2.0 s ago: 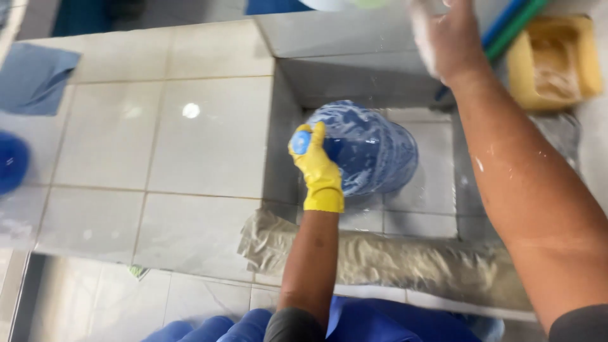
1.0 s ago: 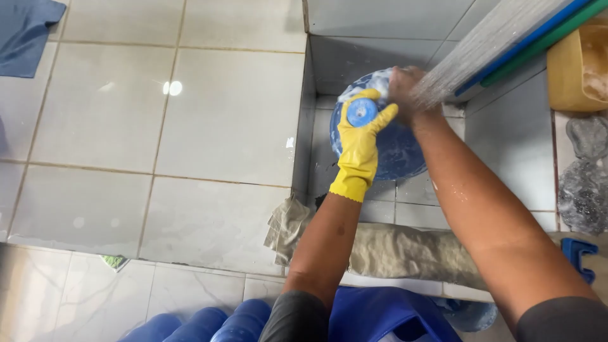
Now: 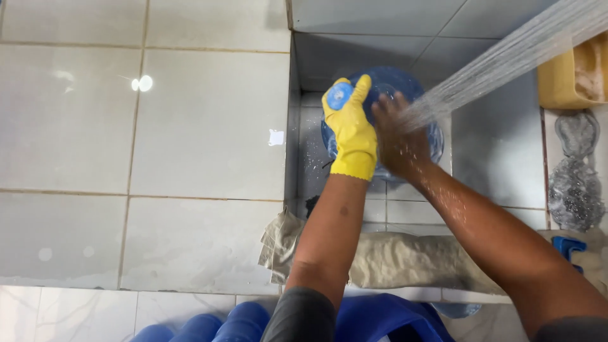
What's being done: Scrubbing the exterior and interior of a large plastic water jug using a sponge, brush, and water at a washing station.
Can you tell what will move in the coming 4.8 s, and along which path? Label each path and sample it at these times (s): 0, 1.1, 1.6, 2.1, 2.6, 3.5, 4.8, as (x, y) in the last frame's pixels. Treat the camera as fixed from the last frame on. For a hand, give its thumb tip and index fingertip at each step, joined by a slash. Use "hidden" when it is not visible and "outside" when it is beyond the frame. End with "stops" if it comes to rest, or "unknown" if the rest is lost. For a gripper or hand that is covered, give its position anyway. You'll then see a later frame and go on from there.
large blue plastic water jug: (382, 123) (425, 166) (441, 176) (449, 179) (441, 182) (416, 167) (443, 144)
small blue jug cap: (339, 96) (432, 153) (465, 162) (478, 165) (444, 153) (347, 191) (349, 215)
blue plastic cap opener wrench: (568, 251) (568, 251) (580, 251) (462, 169) (549, 186) (562, 252) (562, 252)
left hand: (375, 80)/(348, 82) (462, 165)/(444, 144) (482, 163)/(466, 144) (467, 144)/(492, 152) (427, 126)/(458, 137) (348, 175)/(361, 180) (362, 205)/(346, 207)
right hand: (382, 132)/(372, 111) (567, 187)/(581, 178) (550, 267)/(560, 251) (461, 186)/(468, 173) (535, 202)/(538, 190) (435, 159)/(453, 142) unknown

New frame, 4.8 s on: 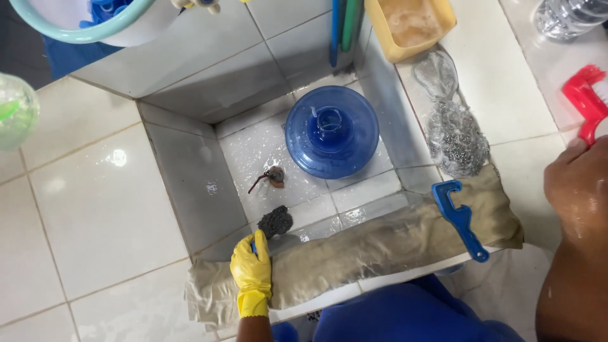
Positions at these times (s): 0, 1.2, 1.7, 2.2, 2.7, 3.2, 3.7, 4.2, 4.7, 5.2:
small blue jug cap: (255, 247) hidden hidden hidden (242, 169) (244, 174) (246, 180) (248, 185) (241, 167) (234, 148)
small red scrub brush: (589, 103) (311, 189) (276, 137) (261, 109) (265, 158) (254, 173) (248, 180) (249, 172) (257, 138) (249, 152)
left hand: (260, 235)/(255, 238) (275, 180)/(295, 178) (226, 145)/(237, 144) (189, 136)/(203, 132) (229, 151)/(246, 149) (206, 185)/(231, 171) (208, 182)/(228, 170) (233, 182)/(244, 172) (221, 136)/(243, 125) (201, 140)/(240, 121)

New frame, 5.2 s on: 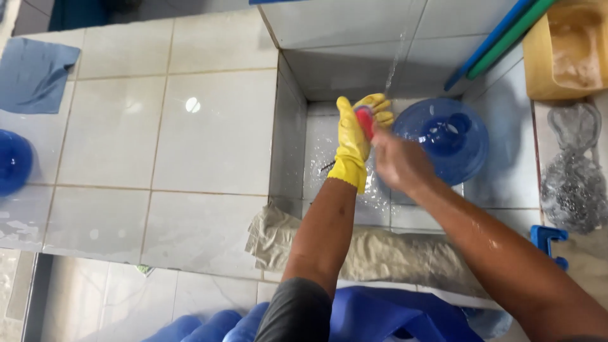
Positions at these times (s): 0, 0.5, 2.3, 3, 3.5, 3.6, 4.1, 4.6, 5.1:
small blue jug cap: (362, 112) hidden (356, 122) hidden hidden hidden (349, 148) (361, 144) (373, 140)
small red scrub brush: (366, 123) (357, 121) (359, 142) (358, 135) (356, 135) (347, 155) (356, 142) (362, 147) (373, 129)
left hand: (343, 93)/(375, 92) (346, 90)/(375, 100) (353, 109)/(369, 110) (319, 144)/(346, 130) (338, 115)/(359, 114) (336, 118)/(356, 112) (348, 120)/(363, 115) (329, 116)/(374, 110) (357, 109)/(376, 107)
right hand: (381, 138)/(375, 129) (379, 130)/(372, 116) (376, 151)/(372, 141) (368, 158)/(364, 139) (362, 161)/(359, 149) (361, 161)/(358, 148) (372, 157)/(365, 144) (382, 163)/(374, 158) (379, 164)/(372, 155)

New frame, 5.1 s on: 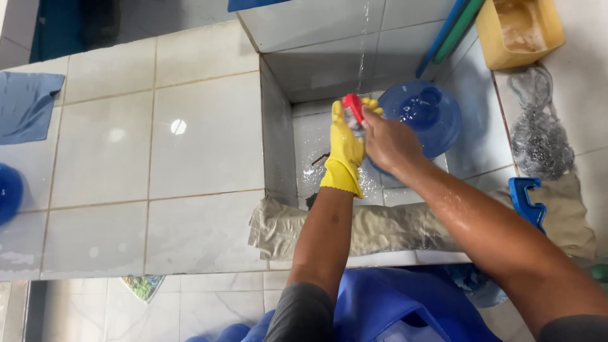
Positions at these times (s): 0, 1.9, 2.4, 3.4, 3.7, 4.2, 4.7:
small blue jug cap: (357, 125) (350, 89) (339, 111) (328, 96) (337, 101) (326, 103) (333, 112)
left hand: (339, 99)/(356, 96) (340, 85)/(352, 78) (324, 94)/(329, 103) (318, 90)/(324, 78) (322, 92)/(333, 83) (321, 91)/(333, 88) (327, 103)/(337, 96)
right hand: (364, 138)/(357, 133) outside (338, 116)/(338, 109) (303, 101)/(316, 92) (325, 104)/(331, 94) (326, 98)/(328, 100) (322, 81)/(322, 80)

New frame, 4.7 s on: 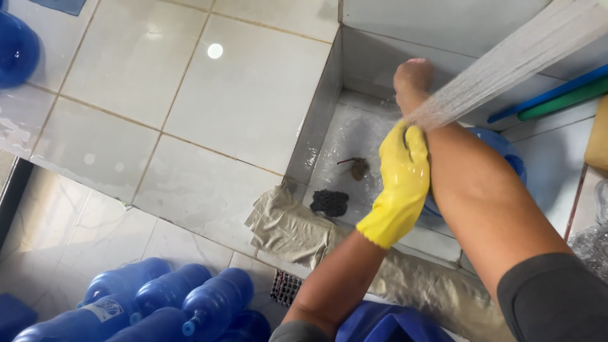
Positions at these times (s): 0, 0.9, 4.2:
large blue plastic water jug: (489, 161) (489, 161) (459, 186)
left hand: (407, 126)/(420, 122) (429, 141)/(420, 113) (464, 199)/(462, 186)
right hand: (396, 79)/(396, 77) (599, 66)/outside unknown

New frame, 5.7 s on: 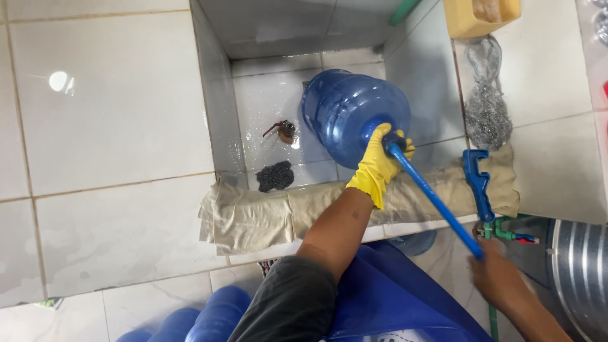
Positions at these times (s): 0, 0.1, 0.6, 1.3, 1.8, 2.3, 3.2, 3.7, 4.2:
large blue plastic water jug: (355, 116) (359, 115) (375, 116) (350, 92) (352, 86) (349, 82) (342, 83) (351, 78) (351, 76)
long blue-handled bottle brush: (423, 185) (444, 186) (409, 163) (402, 157) (398, 153) (393, 157) (392, 159) (395, 165) (403, 172)
left hand: (392, 124)/(400, 133) (396, 122)/(403, 133) (414, 137)/(408, 151) (393, 132)/(389, 135) (392, 121)/(385, 125) (387, 121)/(383, 125) (383, 114)/(376, 122) (387, 112)/(384, 119) (388, 108)/(383, 115)
right hand: (460, 246)/(468, 234) (482, 243)/(487, 231) (415, 176)/(421, 174) (418, 179)/(410, 195) (422, 180)/(415, 195) (422, 187)/(411, 206) (428, 202)/(417, 221) (432, 203)/(426, 224) (441, 211)/(432, 233)

